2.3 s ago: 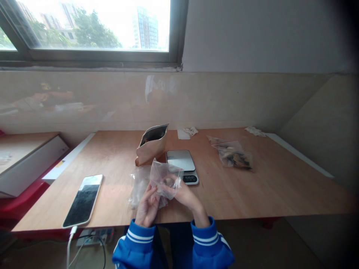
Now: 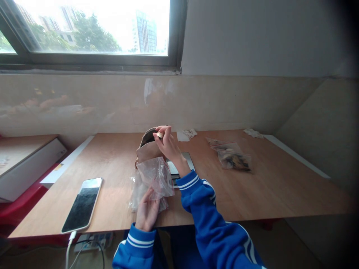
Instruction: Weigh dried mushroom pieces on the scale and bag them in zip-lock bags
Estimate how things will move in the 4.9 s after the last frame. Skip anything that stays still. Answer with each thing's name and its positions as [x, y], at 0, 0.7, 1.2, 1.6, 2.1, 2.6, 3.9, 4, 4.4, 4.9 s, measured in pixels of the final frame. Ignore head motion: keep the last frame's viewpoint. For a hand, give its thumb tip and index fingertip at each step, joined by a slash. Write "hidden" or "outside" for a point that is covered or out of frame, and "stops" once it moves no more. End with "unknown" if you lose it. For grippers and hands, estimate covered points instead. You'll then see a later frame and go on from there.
clear zip-lock bag: [155, 178] [156, 179] [162, 180] [162, 179] [158, 188] [154, 190] hidden hidden hidden hidden
clear zip-lock bag: [233, 158] [233, 158] [233, 158] [233, 158] [233, 158] [233, 158] [232, 167] [212, 176] [195, 200] [176, 187]
pile of empty zip-lock bags: [140, 192] [140, 192] [140, 192] [140, 192] [140, 192] [140, 192] [152, 193] [157, 210] stops
left hand: [153, 190]/[154, 179] [154, 190]/[155, 180] [154, 191]/[154, 178] [155, 193]/[155, 181] [149, 203]/[146, 184] [144, 196]/[142, 185] [151, 176]/[151, 168] [163, 179]/[163, 170] [186, 193]/[182, 202] [175, 179]/[173, 186]
right hand: [156, 134]/[157, 132] [165, 158]/[164, 157] [186, 167]/[178, 165] [174, 189]/[172, 184] [172, 198]/[169, 192] [174, 194]/[171, 187] [245, 170]/[244, 167] [239, 173]/[236, 170] [213, 174]/[208, 172] [177, 185]/[181, 193]

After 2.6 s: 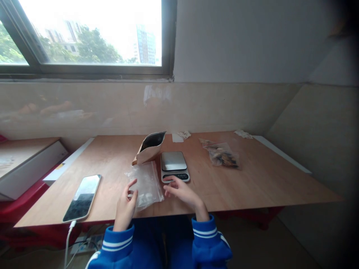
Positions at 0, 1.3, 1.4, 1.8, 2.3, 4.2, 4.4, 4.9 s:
clear zip-lock bag: [224, 156] [216, 161] [198, 169] [182, 188] [166, 178] [206, 177] stops
brown kraft paper pouch: [150, 149] [150, 149] [150, 149] [150, 149] [150, 149] hidden [142, 139] [137, 141]
pile of empty zip-lock bags: [139, 187] [142, 177] [142, 180] stops
left hand: [139, 189]/[137, 180] [145, 171]/[145, 164] [156, 172]/[156, 165] [174, 182]/[171, 191] [165, 171]/[164, 179] unknown
right hand: [165, 186]/[164, 181] [227, 163]/[227, 161] [220, 164]/[219, 163] [198, 166]/[196, 166] [167, 176]/[170, 184] [217, 172]/[214, 180] [217, 172]/[214, 178] [214, 171]/[214, 179]

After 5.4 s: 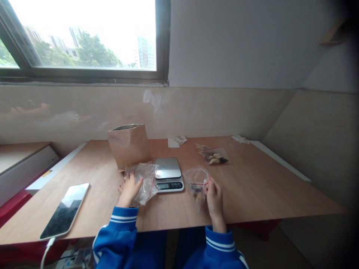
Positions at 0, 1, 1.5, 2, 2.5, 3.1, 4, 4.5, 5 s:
clear zip-lock bag: [197, 188] [154, 186] [145, 181] [143, 181] [143, 183] [141, 184] stops
pile of empty zip-lock bags: [140, 184] [126, 185] stops
handful of dried mushroom pieces: hidden hidden hidden [148, 177] [143, 174] [138, 173] [142, 174] [139, 177] [143, 178]
left hand: [140, 178]/[133, 172] [146, 181]/[153, 176] [139, 178]/[138, 169] [136, 176]/[139, 166] [137, 178]/[144, 175] [137, 179]/[145, 175] [136, 180]/[143, 173] [136, 182]/[143, 176] [134, 180]/[140, 173]
right hand: [208, 179]/[208, 190] [168, 181]/[168, 175] [144, 182]/[142, 175] [143, 182]/[140, 175] [143, 177]/[140, 172] [144, 177]/[139, 176] [142, 174]/[145, 171] [140, 180]/[138, 171] [146, 175]/[140, 174]

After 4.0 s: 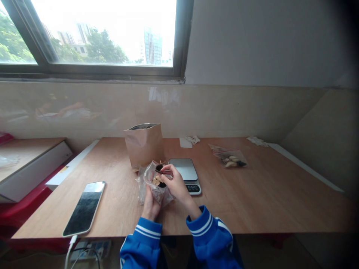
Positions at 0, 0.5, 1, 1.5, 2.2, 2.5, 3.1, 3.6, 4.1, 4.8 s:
handful of dried mushroom pieces: [160, 175] [157, 177] [160, 178] [160, 181] [166, 145] [149, 125] [150, 120] [148, 131] hidden hidden
right hand: [160, 175]/[162, 171] [159, 181]/[156, 172] [163, 176]/[157, 174] [155, 186]/[152, 176] [162, 146]/[161, 138] [148, 126]/[143, 120] [150, 121]/[147, 118] [144, 130]/[144, 124] [154, 137]/[150, 137] [154, 182]/[153, 175]

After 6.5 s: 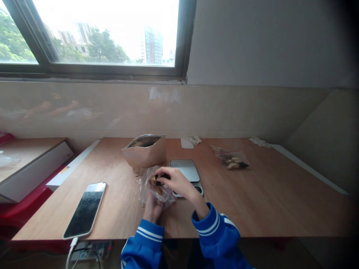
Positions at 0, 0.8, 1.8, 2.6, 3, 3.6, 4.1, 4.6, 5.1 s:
clear zip-lock bag: [159, 188] [159, 185] [159, 185] [159, 187] [158, 186] [158, 186] [158, 187] [161, 187] [177, 190]
handful of dried mushroom pieces: [160, 178] [153, 139] [148, 148] hidden hidden hidden hidden hidden hidden
handful of dried mushroom pieces: [159, 191] [159, 189] [159, 189] [161, 188] [157, 188] [153, 156] [146, 142] hidden hidden
right hand: [159, 178]/[152, 177] [152, 139]/[145, 137] [149, 147]/[144, 150] [163, 191]/[159, 196] [162, 192]/[155, 190] [151, 161]/[149, 153] [144, 145]/[142, 139] [164, 165]/[164, 159] [193, 172]/[192, 172]

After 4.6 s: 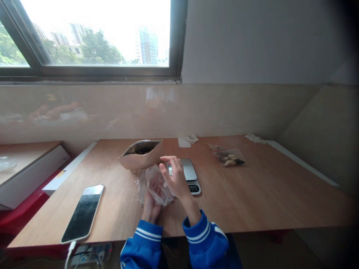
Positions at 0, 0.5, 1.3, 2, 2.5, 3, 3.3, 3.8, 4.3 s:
clear zip-lock bag: [159, 187] [174, 189] [196, 195] [188, 205] [151, 199] [148, 199] hidden hidden hidden
brown kraft paper pouch: [142, 155] [142, 155] [142, 155] [142, 155] [142, 155] [142, 155] [152, 176] [146, 155] [145, 149]
pile of empty zip-lock bags: [143, 188] [143, 188] [152, 194] [152, 197] [152, 197] [148, 198] [148, 205] [148, 191] [150, 188]
left hand: [153, 179]/[159, 175] [164, 183]/[161, 181] [151, 197]/[153, 191] [146, 175]/[143, 162] [134, 185]/[131, 182] [138, 191]/[134, 190] [138, 187]/[122, 176] [136, 162]/[131, 158] [134, 155]/[125, 148]
right hand: [161, 165]/[160, 159] [190, 171]/[189, 171] [211, 173]/[212, 173] [197, 175]/[197, 176] [167, 177]/[168, 171] [162, 205]/[159, 192] [160, 194]/[156, 182] [145, 214]/[141, 198] [143, 213]/[144, 194]

